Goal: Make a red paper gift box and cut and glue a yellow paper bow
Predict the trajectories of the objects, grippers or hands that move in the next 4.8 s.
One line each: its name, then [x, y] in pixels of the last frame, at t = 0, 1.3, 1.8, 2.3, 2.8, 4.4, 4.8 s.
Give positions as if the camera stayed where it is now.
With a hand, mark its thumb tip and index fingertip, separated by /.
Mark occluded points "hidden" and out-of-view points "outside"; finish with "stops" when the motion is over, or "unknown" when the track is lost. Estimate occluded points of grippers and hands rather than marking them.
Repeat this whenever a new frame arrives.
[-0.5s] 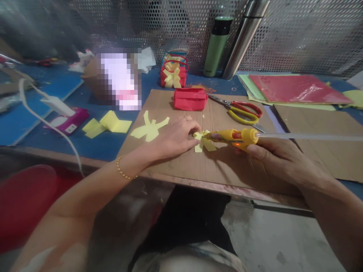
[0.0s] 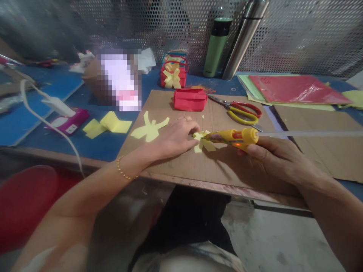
right hand: [243, 146]/[238, 157] [244, 144]/[236, 152] [243, 146]/[235, 154] [242, 149]/[234, 157] [244, 144]/[235, 153] [247, 147]/[245, 160] [241, 148]/[237, 157]

